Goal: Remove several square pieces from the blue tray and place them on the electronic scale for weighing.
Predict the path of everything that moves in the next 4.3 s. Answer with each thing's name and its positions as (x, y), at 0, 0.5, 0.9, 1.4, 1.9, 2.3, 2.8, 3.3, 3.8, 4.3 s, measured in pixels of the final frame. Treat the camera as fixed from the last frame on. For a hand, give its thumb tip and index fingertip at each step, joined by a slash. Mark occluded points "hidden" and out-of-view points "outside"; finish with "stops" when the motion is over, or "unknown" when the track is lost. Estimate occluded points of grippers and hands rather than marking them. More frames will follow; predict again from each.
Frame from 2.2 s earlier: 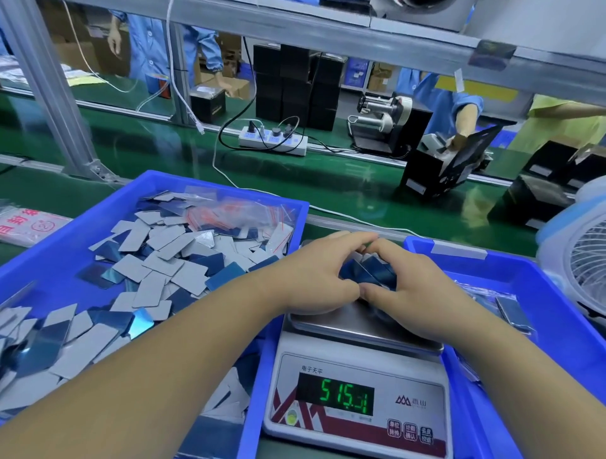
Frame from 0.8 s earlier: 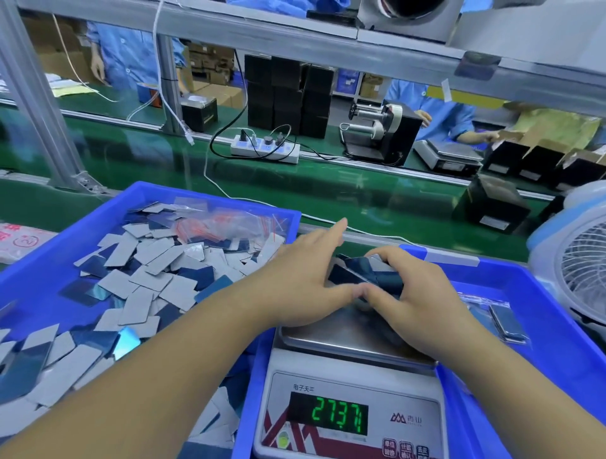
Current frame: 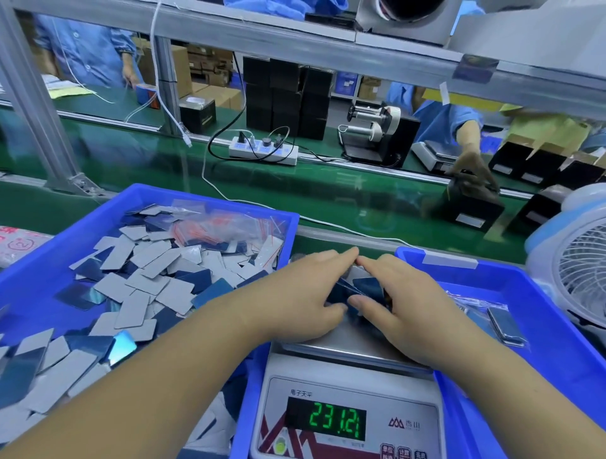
stack of blue and white metal pieces: (356, 287) (358, 291) (349, 282) (351, 286) (354, 285) (356, 284) (364, 285) (372, 286) (347, 298) (337, 297)
left hand: (345, 298)/(362, 249) (355, 294)/(355, 288) (347, 283)/(345, 289) (351, 301)/(367, 272) (355, 289)/(362, 274) (349, 288)/(366, 262) (344, 293)/(369, 241) (347, 282)/(371, 235) (354, 280)/(353, 286) (338, 280)/(339, 280)
right hand: (350, 298)/(342, 256) (383, 279)/(374, 267) (428, 257)/(423, 249) (359, 303)/(379, 305) (375, 270)/(364, 271) (379, 280)/(368, 284) (360, 300)/(351, 277) (362, 296)/(348, 273) (366, 300)/(348, 282) (339, 304)/(331, 276)

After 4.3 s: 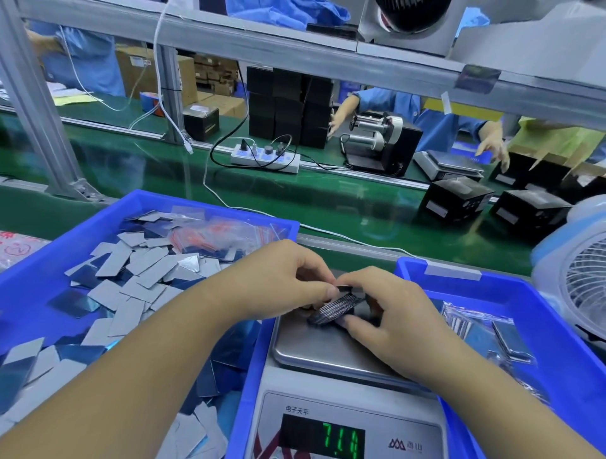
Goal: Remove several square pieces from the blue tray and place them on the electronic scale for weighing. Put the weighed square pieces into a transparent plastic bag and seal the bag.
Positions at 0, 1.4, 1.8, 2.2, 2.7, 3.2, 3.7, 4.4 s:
stack of blue and white metal pieces: (336, 309) (357, 301) (360, 302) (362, 303) (353, 304) (370, 271) (377, 260) (370, 265)
small clear zip bag: hidden hidden hidden hidden (258, 246) (340, 225) (364, 238) (336, 252)
left hand: (337, 290)/(338, 291) (358, 248)/(378, 249) (383, 264)/(400, 255) (352, 248)/(361, 233) (257, 269)/(253, 274) (322, 231)/(327, 232) (352, 245)/(351, 264) (348, 295)/(345, 300)
right hand: (338, 316)/(330, 287) (333, 318)/(330, 285) (344, 308)/(337, 302) (356, 313)/(332, 300) (354, 309)/(334, 291) (365, 292)/(350, 265) (371, 280)/(359, 254) (373, 285)/(360, 255)

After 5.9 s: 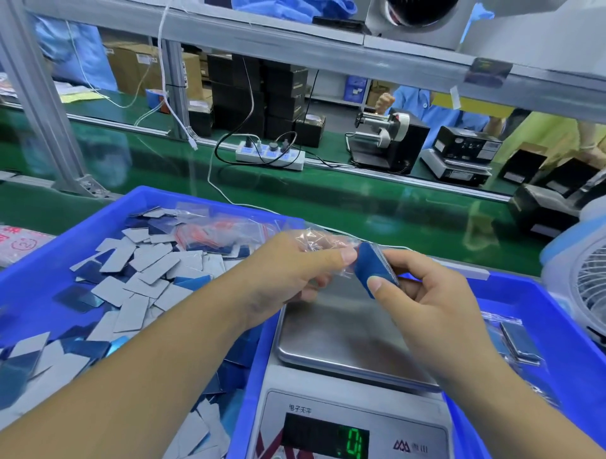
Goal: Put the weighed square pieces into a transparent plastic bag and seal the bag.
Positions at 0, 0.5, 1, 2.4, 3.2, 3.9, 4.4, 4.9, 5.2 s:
stack of blue and white metal pieces: (373, 268) (365, 277) (358, 248) (361, 303) (358, 313) (370, 320) (358, 313) stops
small clear zip bag: (322, 246) (325, 231) (324, 216) (356, 293) (353, 304) (369, 311) (354, 308) stops
left hand: (355, 254)/(357, 263) (364, 275)/(366, 263) (367, 260)/(361, 252) (353, 271)/(353, 267) (365, 279)/(361, 281) (361, 281)/(350, 277) (316, 244)/(318, 255) (333, 262)/(325, 276) (331, 264)/(330, 271)
right hand: (374, 285)/(363, 256) (366, 293)/(359, 259) (364, 282)/(373, 285) (379, 275)/(381, 277) (368, 280)/(385, 267) (383, 290)/(412, 272) (390, 273)/(389, 280) (376, 285)/(378, 296) (363, 282)/(369, 286)

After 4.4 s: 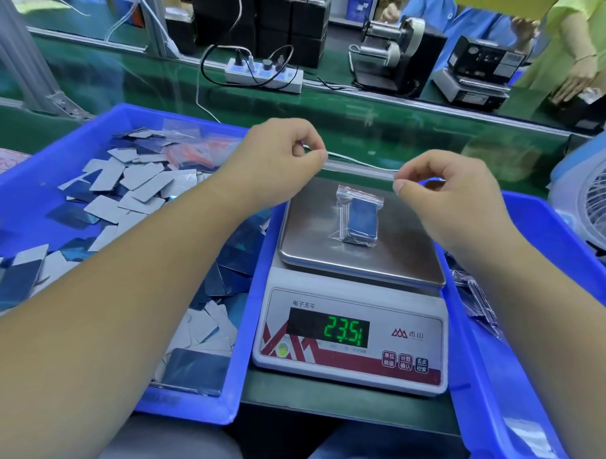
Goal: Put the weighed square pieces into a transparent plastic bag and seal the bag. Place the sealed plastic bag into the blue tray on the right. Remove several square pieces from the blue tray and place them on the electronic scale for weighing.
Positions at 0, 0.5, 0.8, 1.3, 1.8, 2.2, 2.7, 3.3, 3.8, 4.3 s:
stack of blue and white metal pieces: (362, 221) (362, 221) (362, 221) (406, 212) (474, 249) hidden hidden hidden hidden hidden
small clear zip bag: (358, 216) (358, 216) (358, 216) (402, 207) (472, 245) hidden hidden hidden hidden hidden
handful of blue and white metal pieces: hidden hidden hidden hidden hidden hidden hidden (234, 225) (235, 231) (223, 215)
left hand: (318, 151)/(320, 162) (336, 170)/(328, 184) (335, 172)/(333, 178) (350, 167)/(370, 161) (344, 172)/(360, 172) (327, 170)/(342, 173) (308, 157)/(314, 167) (244, 212)/(234, 191) (252, 250)/(222, 218) (236, 220)/(234, 195)
right hand: (397, 180)/(396, 186) (382, 193)/(384, 202) (368, 186)/(375, 191) (397, 211)/(412, 196) (518, 212)/(502, 218) (460, 282)/(460, 296) (375, 211)/(367, 224) (293, 219)/(305, 233) (294, 222)/(292, 233) (314, 206)/(308, 217)

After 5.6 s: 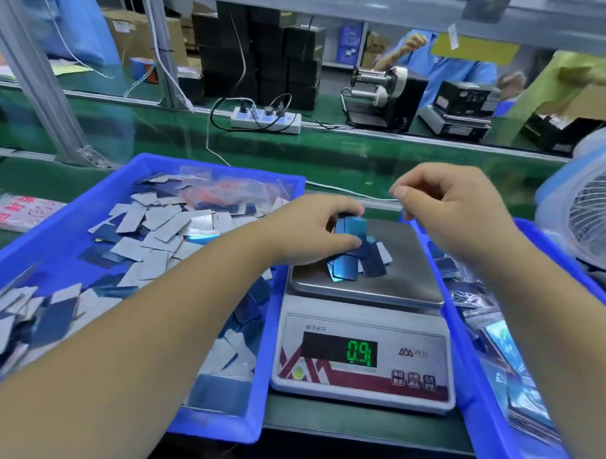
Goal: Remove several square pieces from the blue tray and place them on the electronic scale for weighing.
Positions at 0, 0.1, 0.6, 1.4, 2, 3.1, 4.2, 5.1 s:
left hand: (359, 237)/(364, 213) (354, 241)/(363, 228) (300, 200)/(318, 201) (259, 286)/(256, 278) (267, 266)/(258, 252) (313, 206)/(321, 205) (368, 261)/(342, 234) (362, 254)/(366, 226)
right hand: (397, 191)/(392, 201) (392, 198)/(388, 209) (382, 215)/(377, 227) (377, 220)/(375, 235) (377, 224)/(374, 237) (387, 219)/(386, 233) (366, 267)/(377, 244) (362, 259)/(389, 251)

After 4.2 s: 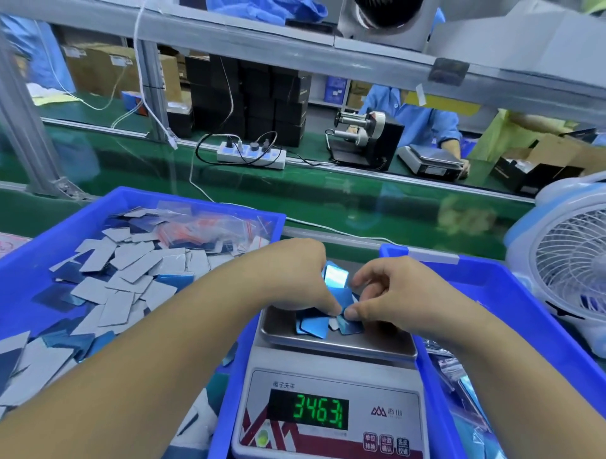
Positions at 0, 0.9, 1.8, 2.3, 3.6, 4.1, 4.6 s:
handful of blue and white metal pieces: (329, 305) (333, 293) (324, 262) (332, 272) (332, 271) (346, 268) (331, 273)
left hand: (342, 309)/(316, 280) (335, 302)/(339, 272) (315, 270)/(336, 230) (314, 279)/(364, 240) (299, 252)/(297, 248) (317, 264)/(318, 254) (311, 277)/(318, 256)
right hand: (340, 316)/(351, 290) (336, 306)/(364, 297) (359, 271)/(365, 269) (330, 289)/(357, 265) (335, 285)/(342, 280) (347, 269)/(351, 262) (323, 289)/(330, 277)

